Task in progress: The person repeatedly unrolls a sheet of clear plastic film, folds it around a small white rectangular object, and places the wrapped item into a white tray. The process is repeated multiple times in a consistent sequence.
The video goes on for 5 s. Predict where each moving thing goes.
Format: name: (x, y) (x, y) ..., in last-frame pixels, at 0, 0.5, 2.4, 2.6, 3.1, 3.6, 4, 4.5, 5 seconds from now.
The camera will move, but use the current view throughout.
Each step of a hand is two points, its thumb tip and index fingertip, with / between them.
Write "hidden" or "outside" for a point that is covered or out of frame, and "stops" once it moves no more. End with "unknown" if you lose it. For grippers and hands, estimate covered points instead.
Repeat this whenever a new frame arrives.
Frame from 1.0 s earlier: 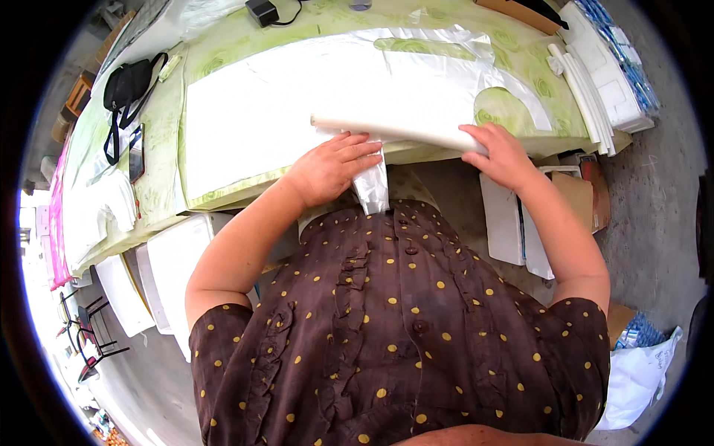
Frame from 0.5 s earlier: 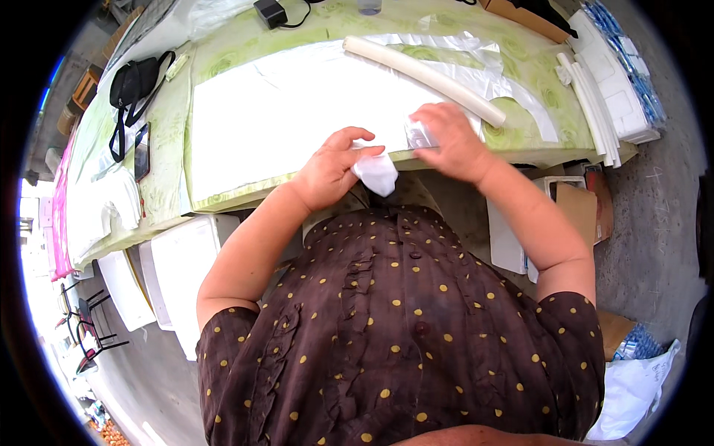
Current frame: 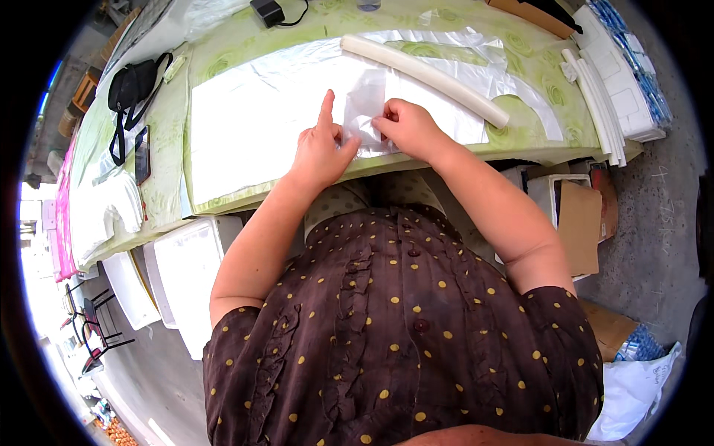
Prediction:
small white folded plastic packet: (366, 114) (371, 138) (392, 158) (408, 167) (416, 154) (413, 144) (415, 120) (412, 123) (417, 119)
left hand: (353, 144)/(326, 97) (359, 158)/(362, 132) (386, 176)/(405, 131) (392, 181)/(427, 145) (398, 162)/(427, 131) (396, 147)/(406, 132) (393, 129)/(392, 124) (411, 139)/(417, 105) (404, 189)/(405, 176)
right hand: (375, 125)/(380, 127) (377, 151)/(375, 125) (404, 163)/(403, 148) (420, 170)/(422, 158) (438, 167)/(437, 148) (433, 152)/(432, 140) (429, 130)/(434, 132) (429, 124)/(431, 118) (424, 134)/(423, 109)

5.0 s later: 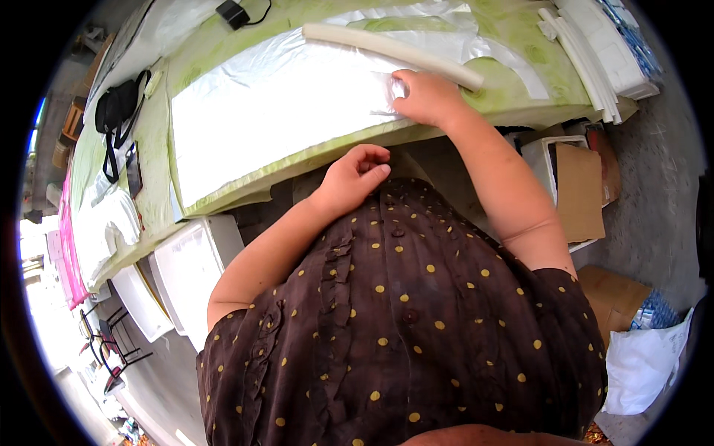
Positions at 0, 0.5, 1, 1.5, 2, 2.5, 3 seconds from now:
long cream-white roll: (396, 49) (396, 49) (396, 49) (396, 49) (396, 49) (386, 54) (365, 97)
small white folded plastic packet: (389, 94) (363, 168) (277, 188) (189, 267) (191, 267) hidden hidden
left hand: (383, 164)/(384, 152) (353, 153)/(357, 145) (261, 202)/(260, 197) (176, 262)/(176, 256) (181, 258)/(175, 255) (174, 209)/(169, 201) (380, 129)/(380, 104)
right hand: (398, 107)/(395, 83) (367, 138)/(368, 127) (345, 143)/(343, 135) (349, 162)/(344, 158) (449, 74)/(445, 61) (446, 110)/(446, 80) (401, 145)/(419, 110)

